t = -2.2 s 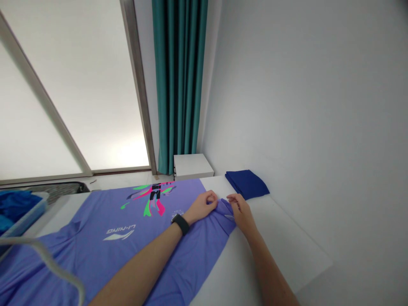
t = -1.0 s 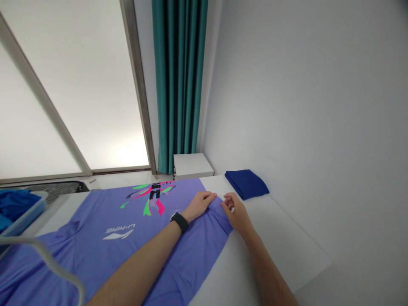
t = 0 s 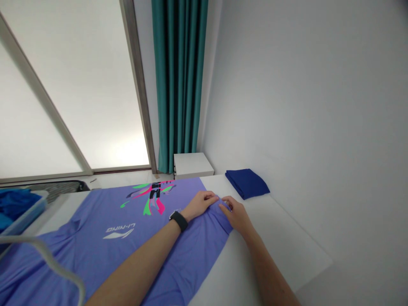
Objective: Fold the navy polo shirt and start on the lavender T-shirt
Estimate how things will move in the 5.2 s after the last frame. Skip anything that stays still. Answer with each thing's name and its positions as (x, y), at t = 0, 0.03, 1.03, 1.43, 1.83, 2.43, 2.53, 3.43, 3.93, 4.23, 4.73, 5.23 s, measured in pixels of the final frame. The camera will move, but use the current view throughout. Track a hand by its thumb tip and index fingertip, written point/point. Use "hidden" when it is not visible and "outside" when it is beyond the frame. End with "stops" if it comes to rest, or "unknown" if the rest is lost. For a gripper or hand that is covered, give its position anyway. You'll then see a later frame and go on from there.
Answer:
lavender T-shirt: (136, 239) (137, 239) (136, 229) (137, 227) (137, 228) (137, 232) (137, 232) (137, 228) (137, 221) (138, 221) (138, 254) (137, 231)
left hand: (219, 197)/(217, 204) (218, 197)/(217, 203) (194, 229)/(200, 219) (189, 209)/(191, 216) (190, 215)/(193, 216) (193, 232)/(193, 233) (194, 230)/(194, 227) (182, 212)/(185, 205) (207, 195)/(204, 198) (203, 192)/(202, 192) (189, 237)/(189, 228) (180, 243)/(180, 239)
right hand: (221, 204)/(221, 203) (221, 205)/(221, 205) (223, 199)/(226, 205) (201, 199)/(199, 189) (208, 195)/(203, 191) (213, 236)/(206, 232) (215, 240)/(208, 233) (217, 240)/(212, 241) (220, 242)/(216, 246) (221, 246)/(216, 246) (224, 244)/(220, 242) (225, 244)/(219, 241)

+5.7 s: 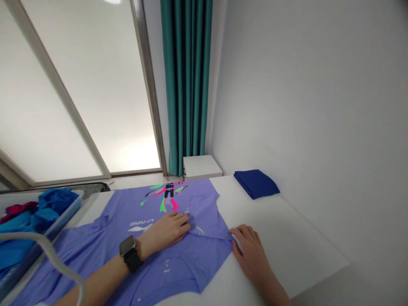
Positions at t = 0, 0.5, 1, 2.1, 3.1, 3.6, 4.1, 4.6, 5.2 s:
lavender T-shirt: (157, 223) (156, 224) (156, 223) (158, 220) (162, 234) stops
left hand: (187, 229)/(185, 233) (184, 231)/(186, 233) (182, 235)/(184, 236) (213, 191)/(210, 192) (191, 194)/(190, 198) (194, 191)/(196, 190) (203, 193)/(200, 197) (195, 191)/(195, 192) (197, 191)/(195, 189)
right hand: (237, 241)/(229, 236) (238, 241)/(233, 243) (221, 222)/(214, 213) (210, 235)/(210, 216) (211, 193)/(209, 190) (212, 193)/(211, 194) stops

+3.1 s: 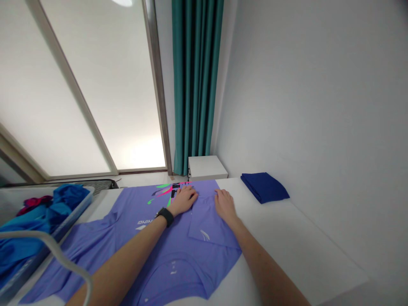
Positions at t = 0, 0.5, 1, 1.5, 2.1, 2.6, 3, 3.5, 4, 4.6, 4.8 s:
lavender T-shirt: (168, 235) (168, 234) (169, 234) (169, 235) (169, 235) (169, 235) (169, 236) (157, 228) (162, 231) stops
left hand: (197, 195)/(196, 199) (200, 192)/(203, 192) (210, 194)/(206, 199) (202, 192)/(201, 193) (203, 193)/(202, 190) (202, 193)/(200, 182) (196, 202)/(202, 190) (193, 223)/(188, 226) (194, 233)/(191, 233) (192, 230)/(197, 219) (195, 235)/(202, 219)
right hand: (217, 195)/(215, 192) (218, 195)/(217, 196) (217, 196)/(216, 197) (218, 196)/(216, 196) (217, 196)/(216, 197) (217, 196)/(216, 196) (216, 197)/(215, 196) (202, 195)/(201, 194) (199, 198)/(199, 198) (204, 202)/(203, 195) (205, 213)/(206, 201)

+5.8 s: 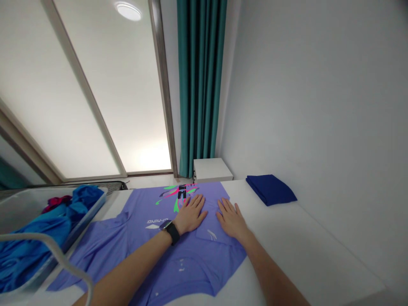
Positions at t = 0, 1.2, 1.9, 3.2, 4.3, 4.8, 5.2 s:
lavender T-shirt: (172, 217) (168, 226) (172, 232) stops
left hand: (207, 213)/(208, 200) (205, 229)/(207, 213) (204, 230)/(207, 214) (227, 282)/(230, 242) (145, 241)/(153, 226) (124, 233)/(134, 228) (109, 231)/(120, 224)
right hand: (219, 212)/(219, 201) (215, 212)/(215, 199) (236, 200)/(235, 194) (227, 239)/(222, 220) (156, 246)/(157, 225) (159, 246)/(158, 227) (160, 245)/(157, 229)

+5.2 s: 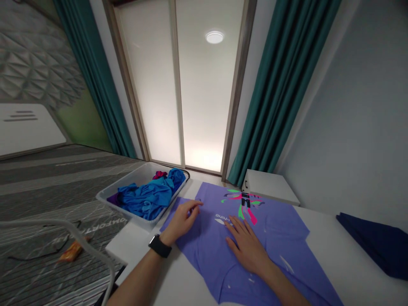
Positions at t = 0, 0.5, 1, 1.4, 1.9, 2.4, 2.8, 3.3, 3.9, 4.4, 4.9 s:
lavender T-shirt: (255, 233) (243, 231) (236, 229) (241, 230) (247, 228) (248, 229) (249, 228) (248, 227) (251, 227) (256, 233) (248, 239)
left hand: (198, 207)/(203, 205) (167, 205)/(172, 201) (166, 202)/(170, 201) (187, 215)/(187, 197) (185, 211)/(185, 212) (187, 208)/(186, 213) (197, 201)/(203, 199) (192, 204)/(202, 197) (197, 200)/(197, 204) (196, 200)/(197, 199) (188, 250)/(195, 246)
right hand: (227, 239)/(223, 223) (202, 220)/(194, 215) (177, 202)/(176, 201) (199, 202)/(194, 200) (205, 205)/(202, 204) (206, 205)/(202, 203) (208, 201)/(206, 198) (207, 208)/(201, 197) (211, 207)/(210, 195) (221, 214)/(215, 201) (222, 211)/(216, 202)

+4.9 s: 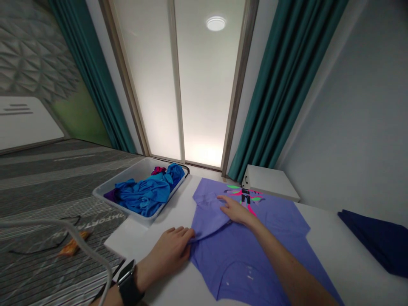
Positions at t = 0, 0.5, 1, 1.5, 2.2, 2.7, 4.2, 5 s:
lavender T-shirt: (249, 236) (252, 237) (247, 237) (246, 237) (247, 241) (246, 244) (249, 228) (244, 233)
left hand: (187, 247)/(194, 242) (190, 219)/(195, 219) (196, 196)/(199, 192) (198, 199)/(200, 197) (182, 247)/(183, 253) (184, 245)/(184, 248) (202, 193)/(207, 190) (202, 194)/(205, 190)
right hand: (222, 207)/(216, 198) (222, 212)/(219, 201) (230, 216)/(220, 202) (242, 211)/(240, 216) (249, 224)/(241, 222) (240, 226)/(233, 228) (216, 192)/(215, 187) unknown

